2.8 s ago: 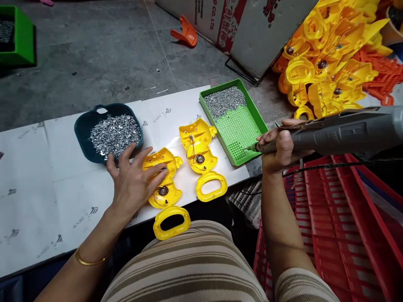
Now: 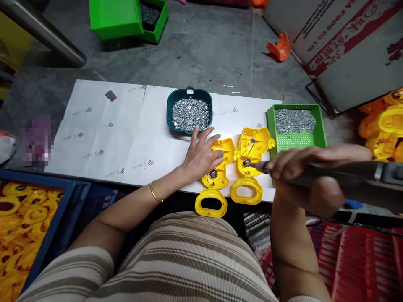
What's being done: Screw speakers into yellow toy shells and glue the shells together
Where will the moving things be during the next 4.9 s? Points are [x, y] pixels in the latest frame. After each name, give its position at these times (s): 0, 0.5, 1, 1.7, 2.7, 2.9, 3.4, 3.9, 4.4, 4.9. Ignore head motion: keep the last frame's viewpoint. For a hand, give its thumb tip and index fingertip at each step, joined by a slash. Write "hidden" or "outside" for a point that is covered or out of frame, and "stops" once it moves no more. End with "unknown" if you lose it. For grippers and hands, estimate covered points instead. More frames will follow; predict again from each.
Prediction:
grey electric screwdriver: [349, 180] [383, 190] [390, 185] [399, 202] [402, 211] outside outside outside [397, 181] [383, 173]
yellow toy shell with knob: [251, 162] [251, 162] [254, 164] [251, 175] [250, 180] stops
left hand: [223, 156]/[221, 155] [249, 151]/[244, 140] [255, 150]/[252, 150] [261, 158]/[260, 153] [263, 163]/[262, 163] [258, 163]/[258, 163] [259, 158]/[263, 152] [261, 163]/[262, 159] [258, 164]/[258, 162] [258, 163]/[256, 162]
right hand: [313, 174]/[314, 154] [349, 187]/[366, 172] [357, 176]/[351, 165] [367, 197]/[383, 182] [377, 205]/[392, 192] [395, 210]/[393, 194] [385, 203]/[362, 194] [383, 188]/[379, 179] [357, 164]/[363, 158] [346, 160]/[350, 156]

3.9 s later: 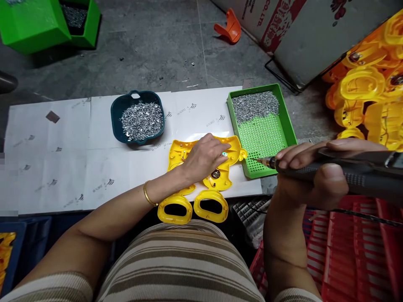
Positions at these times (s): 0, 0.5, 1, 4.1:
grey electric screwdriver: [346, 174] [340, 152] [326, 146] [315, 156]
right hand: [324, 165]/[318, 155] [300, 140]/[307, 131] [289, 137]/[295, 131] [253, 160]/[265, 134]

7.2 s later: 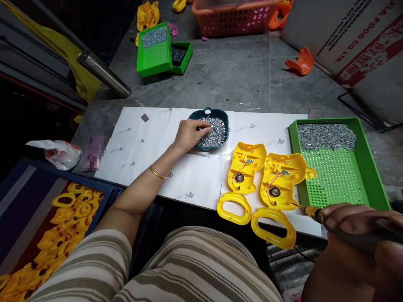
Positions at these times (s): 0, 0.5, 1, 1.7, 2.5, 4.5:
grey electric screwdriver: hidden hidden outside [373, 249] [361, 247] [393, 244]
left hand: [210, 128]/[213, 126] [219, 139]/[222, 138] [264, 204]/[277, 198] [261, 202]/[275, 196] [260, 201]/[275, 194] [263, 235]/[285, 229]

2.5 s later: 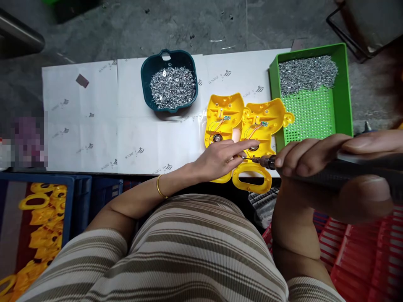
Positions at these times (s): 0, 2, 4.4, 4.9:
grey electric screwdriver: [353, 171] [376, 164] hidden [372, 182]
left hand: [243, 155]/[258, 145] [248, 185]/[268, 176] [237, 153]/[243, 152] [237, 166]/[242, 145]
right hand: [378, 183]/[341, 153] [314, 155]/[316, 149] unknown

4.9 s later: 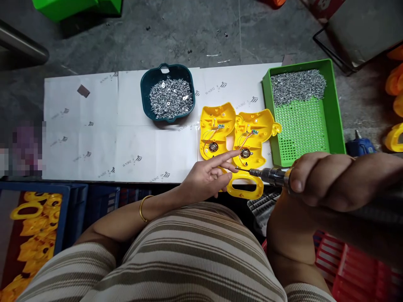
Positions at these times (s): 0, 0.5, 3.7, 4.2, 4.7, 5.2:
grey electric screwdriver: [349, 197] [340, 189] hidden hidden hidden [296, 159]
left hand: [232, 174]/[238, 152] [236, 177]/[239, 169] [206, 150]/[208, 141] [187, 97]/[188, 98] [215, 146]/[219, 143] [224, 161]/[228, 158]

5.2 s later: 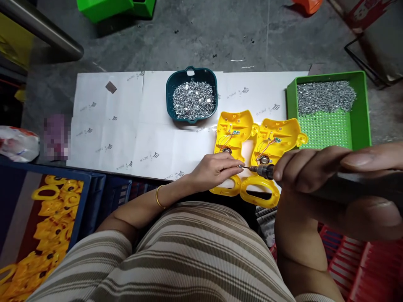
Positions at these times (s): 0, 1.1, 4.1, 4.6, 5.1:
grey electric screwdriver: [353, 185] [314, 157] hidden [342, 186] [332, 174]
yellow toy shell: [230, 149] [229, 151] [236, 155] stops
left hand: [242, 169]/[246, 166] [233, 164]/[224, 134] [243, 168]/[248, 155] [240, 164]/[242, 166] [237, 169]/[232, 141]

